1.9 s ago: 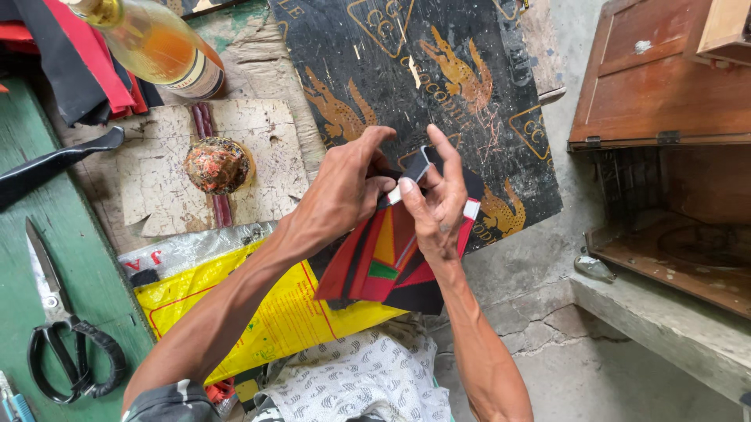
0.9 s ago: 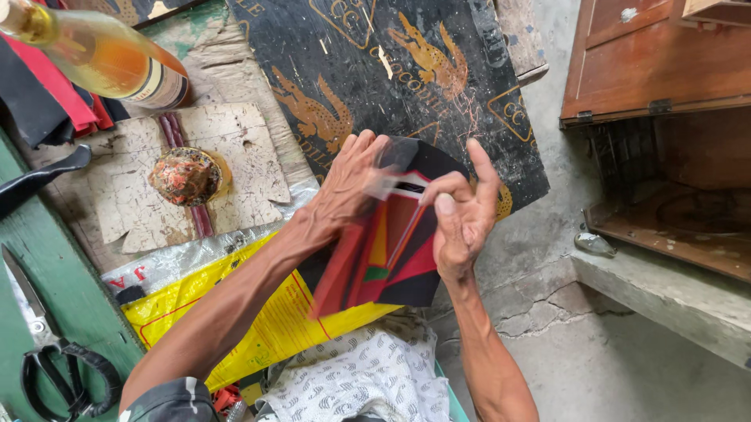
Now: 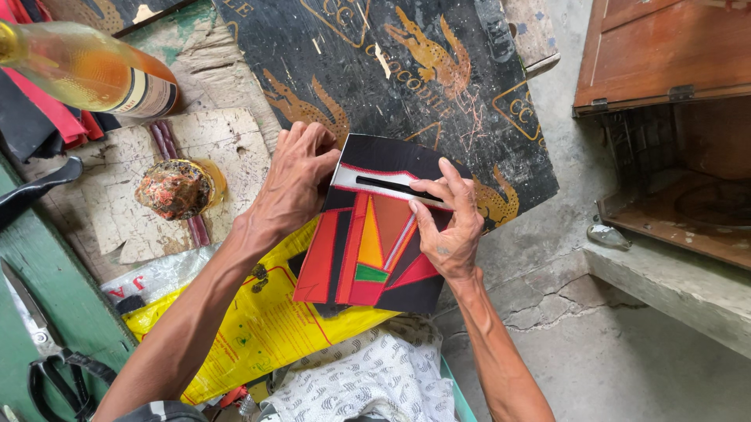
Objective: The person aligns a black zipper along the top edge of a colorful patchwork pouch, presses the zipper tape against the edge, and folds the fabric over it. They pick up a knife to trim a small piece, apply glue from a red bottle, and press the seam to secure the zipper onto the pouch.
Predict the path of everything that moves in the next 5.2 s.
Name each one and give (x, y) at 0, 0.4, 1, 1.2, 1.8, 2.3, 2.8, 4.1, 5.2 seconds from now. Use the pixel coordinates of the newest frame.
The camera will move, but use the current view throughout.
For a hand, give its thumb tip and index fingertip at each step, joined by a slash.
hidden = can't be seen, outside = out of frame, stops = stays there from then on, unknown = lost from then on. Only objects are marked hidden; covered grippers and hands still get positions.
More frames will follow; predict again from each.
black zipper: (397, 188) (396, 187) (390, 183) (389, 183) (380, 180) (379, 180) (376, 178) (372, 179) (368, 181)
left hand: (335, 181)/(342, 167) (337, 183)/(341, 168) (329, 166)/(335, 129) (329, 168)/(335, 127) (327, 170)/(333, 127) (327, 170)/(333, 124) (321, 166)/(331, 120) (321, 165)/(329, 120) (333, 190)/(347, 169)
right hand: (412, 201)/(443, 159) (411, 202)/(440, 158) (403, 198)/(431, 154) (403, 197)/(427, 154) (400, 195)/(412, 155) (399, 192)/(413, 149) (382, 191)/(412, 140) (356, 182)/(385, 131) (378, 186)/(392, 146)

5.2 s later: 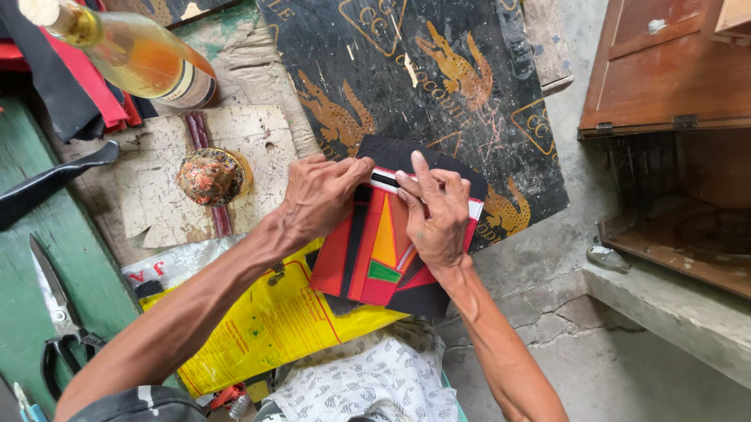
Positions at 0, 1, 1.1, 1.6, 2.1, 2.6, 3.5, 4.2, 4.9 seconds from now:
patchwork pouch panel with yellow and green triangle: (394, 230) (414, 238) (415, 239) (411, 240) (408, 238) (408, 238) (406, 231) (404, 234) (398, 242)
black zipper: (392, 182) (442, 201) (436, 201) (421, 197) (418, 195) (417, 195) (415, 190) (418, 195) (419, 204)
left hand: (356, 189)/(373, 170) (430, 209)/(434, 191) (408, 210)/(418, 190) (395, 231)/(416, 211) (386, 235)/(418, 212) (387, 235)/(417, 213) (403, 249)/(431, 212) (383, 224)/(395, 188) (376, 185)/(383, 131)
right hand: (401, 188)/(419, 149) (458, 213)/(479, 185) (456, 212)/(480, 182) (454, 206)/(440, 174) (450, 205)/(444, 167) (448, 204)/(436, 168) (449, 236)/(468, 206) (464, 230)/(490, 198) (470, 209)/(523, 148)

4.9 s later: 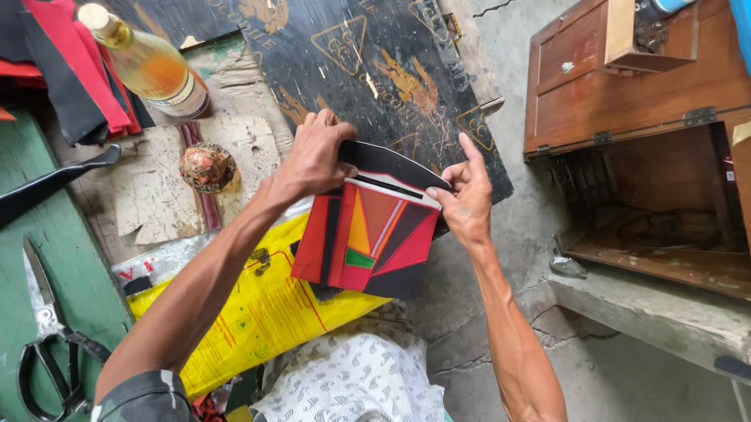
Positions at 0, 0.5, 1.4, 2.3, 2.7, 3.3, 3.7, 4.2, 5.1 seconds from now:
patchwork pouch panel with yellow and green triangle: (372, 223) (365, 232) (377, 147) (396, 135) (399, 136) (403, 132) (396, 141) (396, 140) (394, 148)
black zipper: (387, 188) (381, 202) (380, 187) (396, 181) (391, 177) (404, 185) (387, 179) (389, 176) (389, 186)
left hand: (350, 174)/(352, 127) (336, 188)/(332, 158) (367, 191)/(372, 163) (374, 185)/(391, 162) (352, 166)/(347, 158) (400, 170)/(402, 145) (343, 153)/(335, 127) (390, 224)/(388, 199) (359, 219)/(355, 179)
right hand: (430, 190)/(465, 135) (421, 216)/(438, 151) (397, 198)/(419, 162) (410, 184)/(427, 154) (429, 192)/(445, 169) (418, 181)/(445, 150) (436, 186)/(450, 158) (431, 215)/(431, 191) (414, 230)/(429, 186)

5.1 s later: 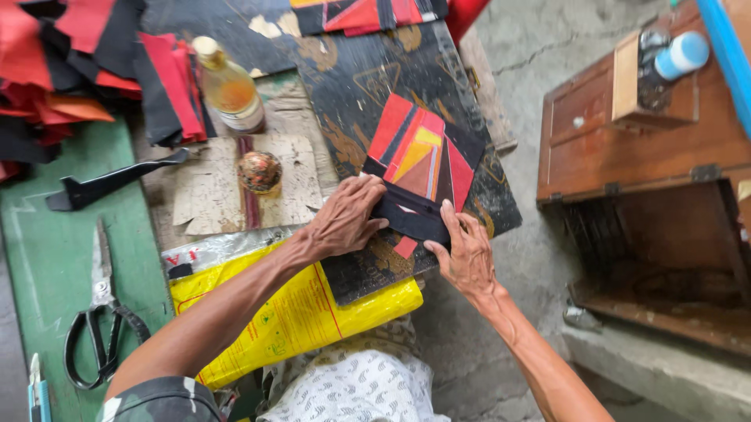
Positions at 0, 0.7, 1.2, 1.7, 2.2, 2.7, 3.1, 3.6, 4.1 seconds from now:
patchwork pouch panel with yellow and green triangle: (419, 168) (410, 174) (399, 262) (388, 249) (386, 242) (383, 245) (385, 244) (394, 242) (398, 241)
black zipper: (412, 200) (397, 212) (401, 233) (389, 219) (395, 211) (410, 207) (407, 209) stops
left hand: (383, 228)/(383, 192) (379, 207)/(370, 169) (351, 219)/(351, 220) (350, 210)/(343, 200) (369, 206)/(371, 159) (394, 218)/(422, 190) (390, 215)/(412, 186) (381, 214)/(393, 184) (362, 199)/(371, 175)
right hand: (432, 243)/(448, 203) (448, 235)/(433, 205) (461, 209)/(493, 163) (425, 220)/(454, 174) (416, 220)/(432, 173) (400, 216)/(433, 159) (408, 218)/(436, 166) (421, 212)/(443, 170) (432, 209)/(447, 175)

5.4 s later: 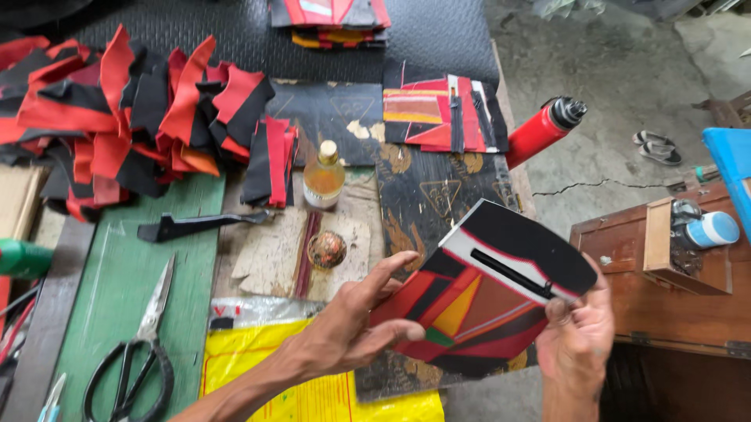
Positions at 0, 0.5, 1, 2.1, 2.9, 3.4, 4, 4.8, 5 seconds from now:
patchwork pouch panel with yellow and green triangle: (487, 293) (416, 145) outside hidden hidden hidden hidden hidden hidden
black zipper: (456, 121) (456, 121) (457, 122) (433, 289) (453, 308) (448, 313) (447, 319) (433, 305) (434, 306)
right hand: (545, 296)/(576, 257) (462, 138)/(484, 116) (448, 126)/(475, 105) (453, 318)/(478, 297) (473, 312)/(502, 283) (473, 319)/(492, 302) (467, 317)/(490, 297) (456, 314)/(480, 291) (457, 314)/(481, 290)

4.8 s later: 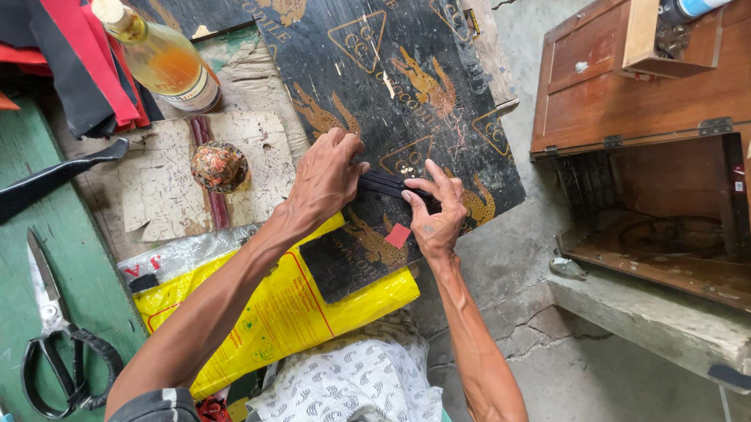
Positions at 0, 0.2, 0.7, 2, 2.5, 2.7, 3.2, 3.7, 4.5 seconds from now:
patchwork pouch panel with orange, white and green stripes: hidden hidden hidden (416, 45) (364, 273) (364, 266) (363, 269) (362, 269) (358, 273)
left hand: (365, 166)/(357, 151) (367, 173)/(362, 154) (350, 141)/(358, 127) (311, 60)/(322, 47) (329, 264)/(325, 254) (329, 252)/(325, 244) (327, 248)/(322, 239) (327, 247)/(323, 239) (339, 249)/(329, 239)
right hand: (406, 192)/(427, 160) (407, 192)/(427, 159) (419, 190)/(437, 165) (537, 214)/(535, 177) (426, 262)/(454, 229) (426, 247)/(463, 215) (424, 242)/(461, 210) stops

